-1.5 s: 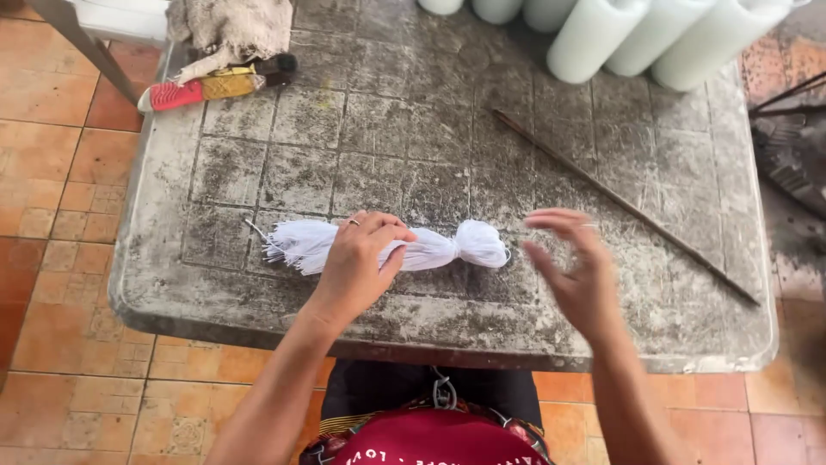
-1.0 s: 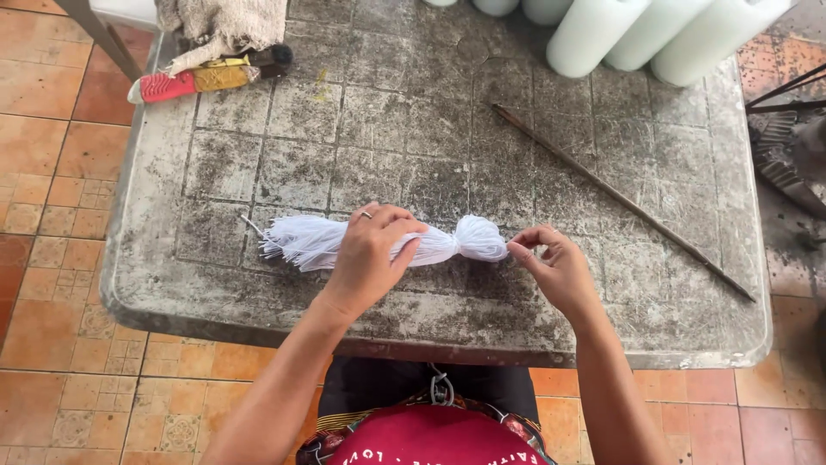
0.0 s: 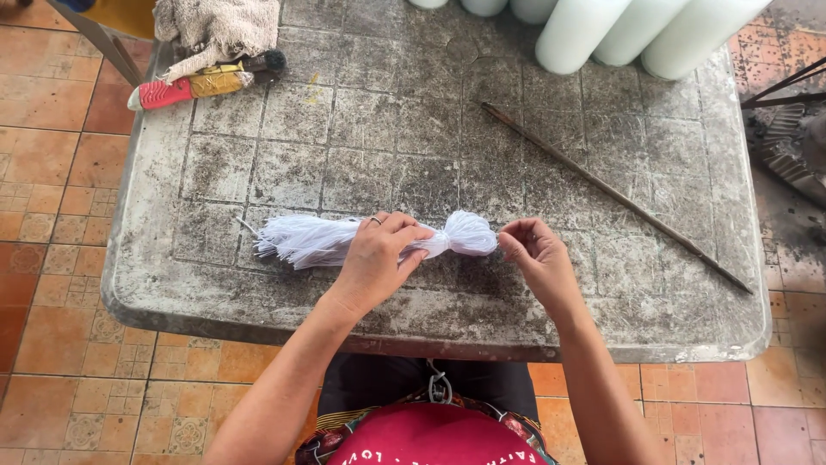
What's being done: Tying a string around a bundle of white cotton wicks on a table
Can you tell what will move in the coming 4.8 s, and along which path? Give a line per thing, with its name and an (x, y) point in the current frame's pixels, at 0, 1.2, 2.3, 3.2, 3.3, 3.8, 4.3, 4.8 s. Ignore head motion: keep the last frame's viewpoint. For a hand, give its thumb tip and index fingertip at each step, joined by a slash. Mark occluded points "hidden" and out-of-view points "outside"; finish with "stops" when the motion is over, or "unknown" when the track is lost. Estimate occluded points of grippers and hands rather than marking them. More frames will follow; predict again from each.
white cotton wick string: (499, 236) (686, 296) (458, 248) (466, 253) (461, 253) (460, 260) (499, 248) (523, 231)
left hand: (424, 255)/(425, 239) (443, 240)/(450, 207) (404, 250)/(409, 242) (457, 272)/(441, 264) (457, 265)/(442, 251) (452, 249)/(453, 245) (443, 275)/(455, 279) (394, 258)/(401, 267)
right hand: (504, 237)/(507, 232) (546, 278)/(556, 268) (465, 246)/(460, 259) (454, 259)/(450, 255) (454, 262)/(451, 261) (449, 274)/(447, 275) (514, 227)/(515, 232) (568, 216)/(564, 225)

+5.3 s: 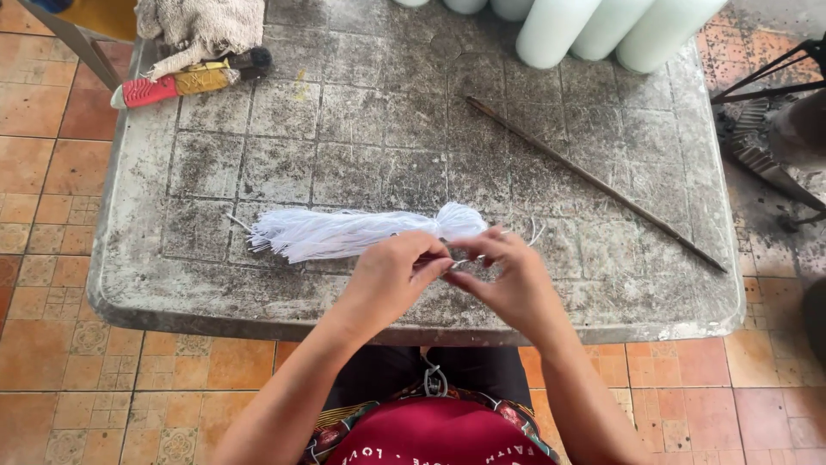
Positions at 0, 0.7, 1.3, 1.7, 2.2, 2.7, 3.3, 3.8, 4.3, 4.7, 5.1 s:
white cotton wick string: (465, 261) (453, 278) (464, 256) (495, 252) (499, 250) (484, 268) (490, 273) (495, 261) (501, 259) (499, 267) (495, 258)
left hand: (443, 262)/(442, 261) (469, 282)/(472, 278) (502, 301)/(495, 294) (493, 240)/(488, 244) (498, 250)/(499, 248) (466, 247)/(469, 256) (471, 251)/(473, 251) (465, 249)/(468, 249) (465, 253)/(468, 253) (488, 272)/(488, 271) (485, 242)/(480, 244)
right hand: (463, 264)/(473, 249) (464, 302)/(465, 289) (503, 249)/(504, 244) (500, 255)/(499, 252) (505, 244)/(495, 256) (502, 252)/(490, 267) (497, 278)/(481, 278) (494, 264)/(488, 263) (506, 263)/(493, 259) (503, 259)/(487, 252) (499, 272)/(494, 281)

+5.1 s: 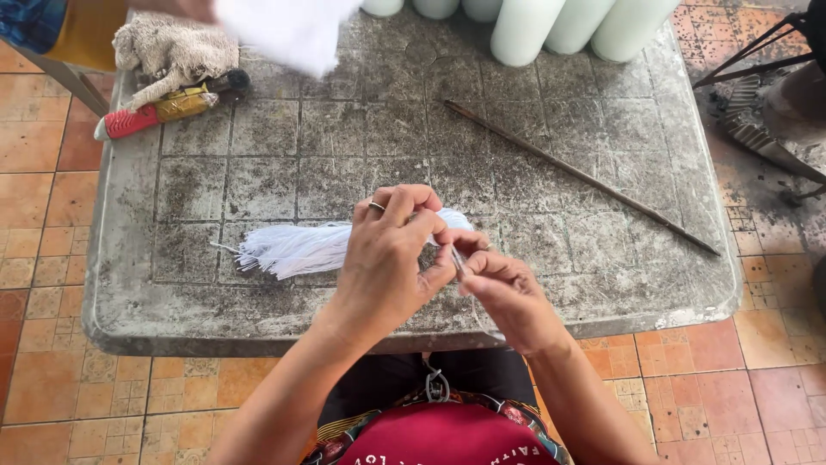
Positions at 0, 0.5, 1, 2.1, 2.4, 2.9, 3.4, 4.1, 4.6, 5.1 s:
white cotton wick string: (460, 264) (492, 276) (485, 265) (519, 245) (518, 244) (516, 243) (508, 242) (537, 262) (552, 304) (540, 277)
white cotton wick string: hidden hidden hidden hidden hidden hidden (445, 256) (468, 346) (480, 269) (500, 260)
left hand: (447, 248)/(441, 251) (486, 284)/(474, 284) (401, 289)/(388, 288) (425, 237)/(420, 239) (428, 243)/(426, 249) (432, 251)/(435, 256) (424, 258)/(427, 242) (463, 264)/(485, 241) (375, 280)/(378, 267) (426, 292)/(417, 284)
right hand: (466, 278)/(462, 286) (529, 241)/(477, 214) (640, 219)/(610, 207) (459, 237)/(452, 232) (455, 242)/(457, 247) (456, 245)/(460, 246) (448, 257)/(446, 258) (493, 284)/(490, 273) (536, 241)/(544, 226) (438, 286)/(440, 272)

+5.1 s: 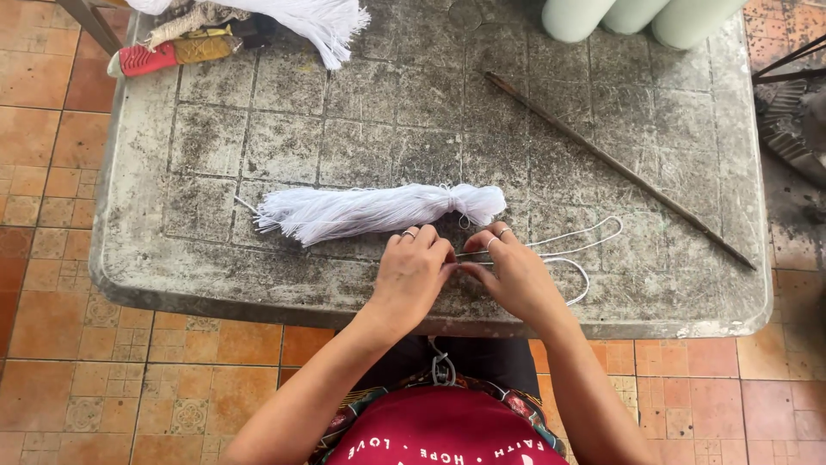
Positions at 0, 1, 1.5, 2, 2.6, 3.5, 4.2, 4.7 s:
white cotton wick string: (578, 269) (574, 266) (556, 279) (518, 262) (555, 313) (568, 261) (557, 260) (553, 253)
white cotton wick string: (536, 245) (483, 256) (521, 251) (547, 244) (491, 256) (418, 327) (506, 257) (508, 258)
left hand: (452, 271)/(444, 261) (401, 261)/(391, 257) (408, 275)/(396, 269) (463, 270)/(477, 238) (445, 247)/(441, 249) (500, 274)/(501, 264) (503, 249)/(494, 251) (508, 265)/(501, 252)
right hand: (466, 266)/(469, 251) (472, 269)/(476, 256) (430, 281)/(428, 261) (464, 266)/(467, 259) (525, 237)/(530, 222) (494, 275)/(499, 259) (504, 263)/(506, 258) (502, 260)/(506, 261)

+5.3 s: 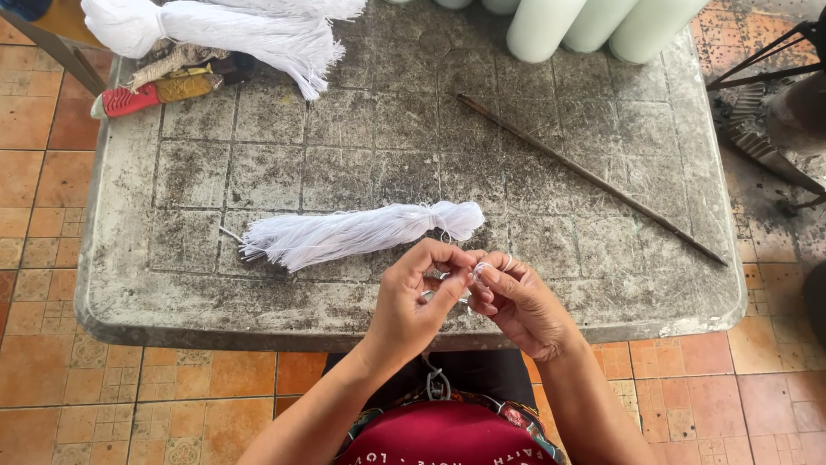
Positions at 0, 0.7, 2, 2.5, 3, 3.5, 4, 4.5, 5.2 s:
white cotton wick string: (512, 263) (500, 264) (500, 287) (532, 257) (511, 275) (470, 328) (466, 329) (495, 286) (537, 227)
white cotton wick string: (478, 271) (460, 275) (474, 276) (504, 275) (495, 286) (492, 273) (482, 287) (486, 294) (593, 287)
left hand: (470, 275)/(470, 264) (447, 269)/(448, 272) (457, 266)/(456, 267) (488, 287)/(480, 285) (503, 293)/(496, 273) (492, 278)/(487, 280) (482, 288)/(478, 285) (492, 307)/(482, 309) (422, 235)/(427, 220)
right hand: (484, 272)/(483, 279) (478, 266)/(471, 281) (475, 302)/(473, 320) (555, 246)/(514, 205) (531, 249)/(487, 229) (515, 253)/(471, 229) (495, 259)/(456, 239) (519, 255)/(469, 241) (504, 227)/(495, 216)

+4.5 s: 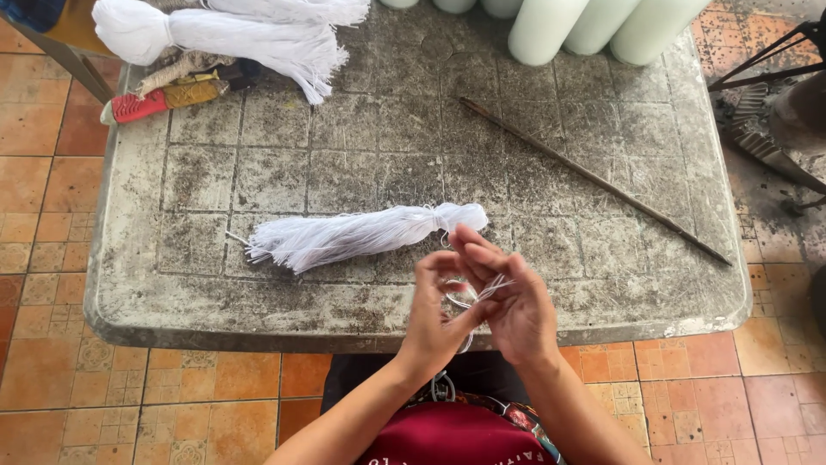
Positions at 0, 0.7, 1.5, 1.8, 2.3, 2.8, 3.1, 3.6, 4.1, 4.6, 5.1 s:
white cotton wick string: (493, 287) (535, 227) (546, 287) (615, 417) (567, 306) (539, 283) (544, 280) (546, 284) (542, 339) (540, 288) (526, 315)
white cotton wick string: (484, 294) (591, 287) (575, 303) (660, 411) (558, 315) (549, 299) (554, 298) (539, 347) (539, 347) (548, 300) (532, 326)
white cotton wick string: hidden hidden (465, 268) (538, 367) (485, 234) (508, 239) (497, 243) (501, 242) (476, 274) (500, 250) (481, 262)
left hand: (491, 307)/(481, 309) (422, 237)/(426, 222) (414, 236)/(424, 230) (438, 242)/(452, 230) (392, 263)/(409, 250) (419, 284)/(411, 275) (408, 263)/(398, 265) (440, 272)/(435, 262) (419, 262)/(411, 255) (424, 277)/(411, 267) (456, 263)/(461, 225)
right hand: (516, 255)/(468, 241) (502, 227)/(493, 216) (515, 311)/(510, 316) (508, 339)/(516, 331) (566, 209)/(572, 209) (431, 278)/(429, 258) (440, 277)/(443, 269) (464, 294)/(471, 283) (474, 283)/(476, 276) (439, 285)/(441, 271) (471, 248)/(480, 245)

